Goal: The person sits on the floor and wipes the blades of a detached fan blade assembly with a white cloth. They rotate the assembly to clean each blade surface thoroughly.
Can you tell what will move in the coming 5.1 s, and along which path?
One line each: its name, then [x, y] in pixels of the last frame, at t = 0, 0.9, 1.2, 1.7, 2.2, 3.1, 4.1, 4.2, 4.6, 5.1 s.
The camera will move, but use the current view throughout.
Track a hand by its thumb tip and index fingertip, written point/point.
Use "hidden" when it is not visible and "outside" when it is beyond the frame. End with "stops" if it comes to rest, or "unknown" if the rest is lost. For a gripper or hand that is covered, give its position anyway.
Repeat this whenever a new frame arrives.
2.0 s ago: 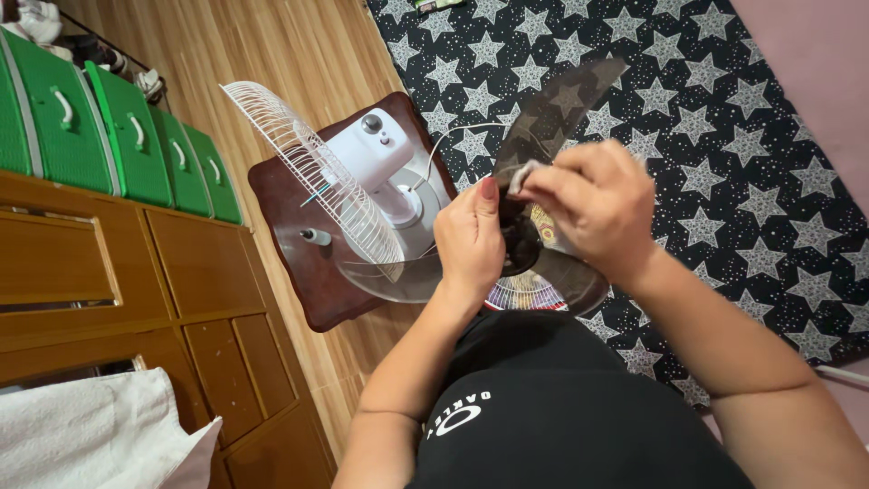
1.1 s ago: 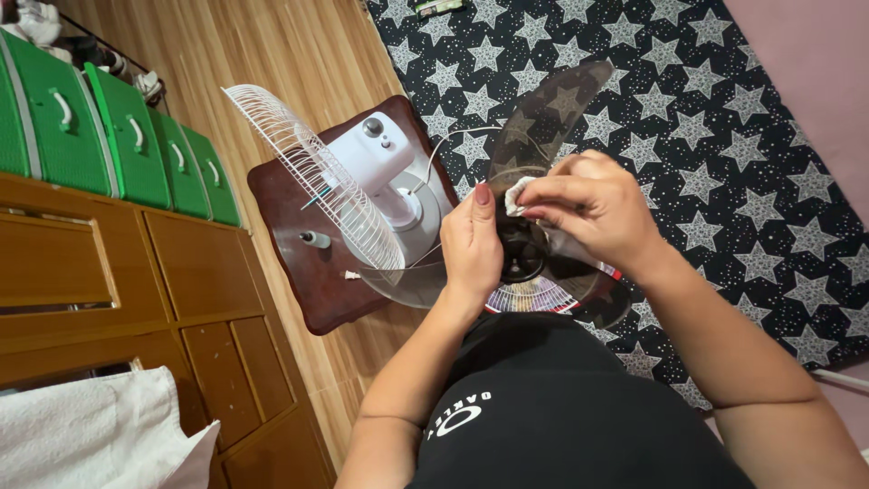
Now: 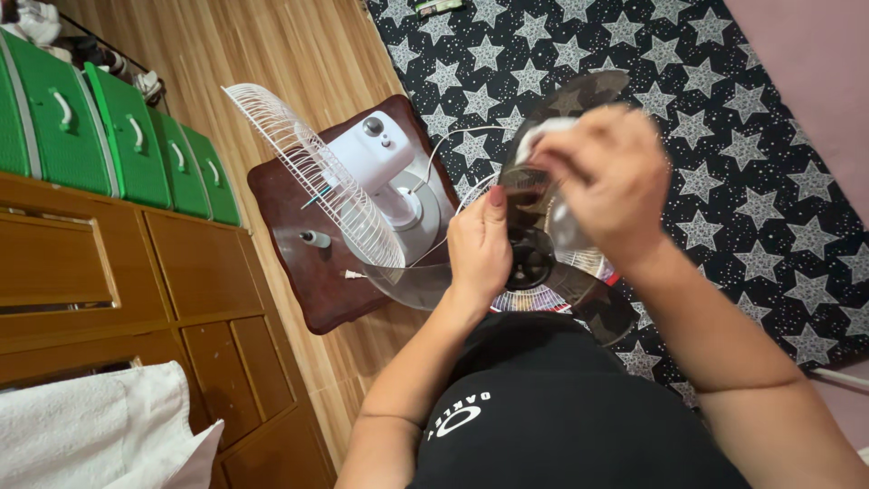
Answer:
white cleaning cloth: [546, 141] [547, 129] [529, 142] [524, 149] [508, 169] [500, 203] [513, 157] [521, 148] [535, 130] [529, 137]
left hand: [498, 188]/[523, 191] [500, 189]/[518, 193] [499, 186]/[513, 205] [492, 203]/[524, 193] [474, 216]/[516, 184] [463, 216]/[511, 181] [511, 188]/[516, 183] stops
right hand: [538, 159]/[550, 147] [531, 142]/[556, 132] [516, 151]/[537, 145] [522, 161]/[536, 151] [505, 181]/[515, 169] [498, 216]/[506, 201] [511, 171]/[520, 157] [515, 163]/[529, 153] [529, 144]/[546, 138] [520, 149]/[538, 136]

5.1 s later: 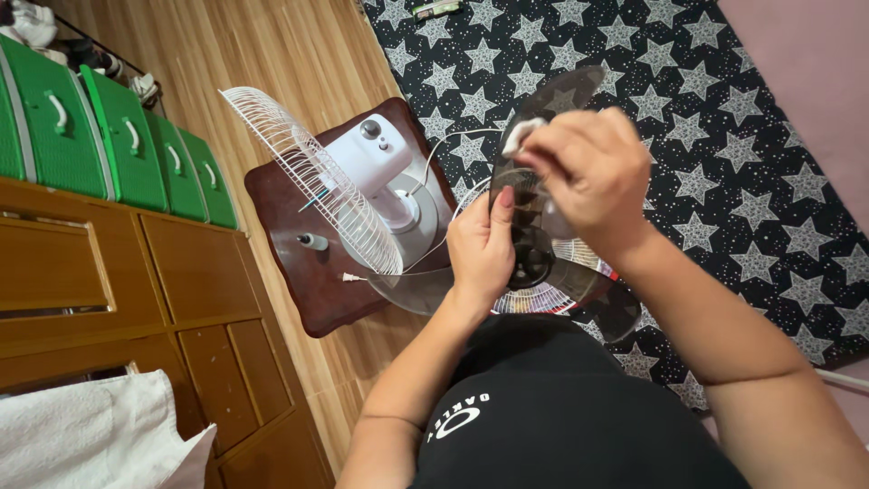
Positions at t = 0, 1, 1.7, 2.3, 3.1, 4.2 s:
smoky translucent fan blade assembly: [528, 253] [516, 241] [520, 239] [525, 251] [524, 218] [507, 189]
white cleaning cloth: [525, 139] [522, 214] [524, 165] [582, 155] [612, 163] [525, 188]
left hand: [509, 191]/[514, 202] [477, 179]/[503, 187] [482, 177]/[504, 189] [488, 191]/[524, 195] [549, 241]/[527, 200] [481, 187]/[495, 173]
right hand: [516, 151]/[535, 138] [523, 229]/[527, 210] [523, 185]/[534, 178] [567, 113]/[625, 35] [618, 76]/[620, 70] [519, 188]/[536, 187]

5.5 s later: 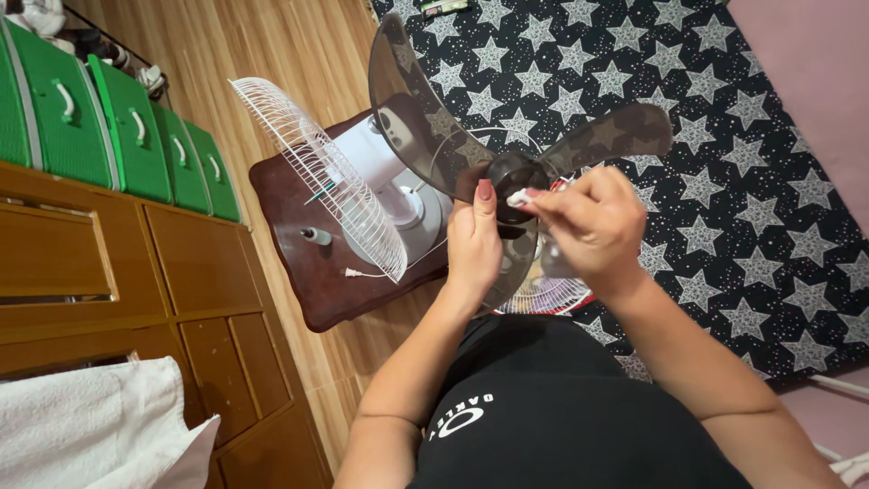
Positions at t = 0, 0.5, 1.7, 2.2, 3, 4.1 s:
smoky translucent fan blade assembly: [516, 187] [519, 187] [522, 194] [519, 195] [493, 187] [481, 191]
white cleaning cloth: [527, 202] [525, 202] [524, 188] [518, 189] [563, 220] [548, 240]
left hand: [482, 186]/[497, 175] [483, 185]/[503, 179] [494, 185]/[518, 208] [488, 187]/[514, 178] [473, 183]/[475, 165] [464, 188]/[467, 170]
right hand: [525, 204]/[536, 198] [529, 204]/[537, 199] [530, 192]/[540, 189] [521, 193]/[533, 189] [596, 185]/[617, 169] [547, 205]/[577, 190]

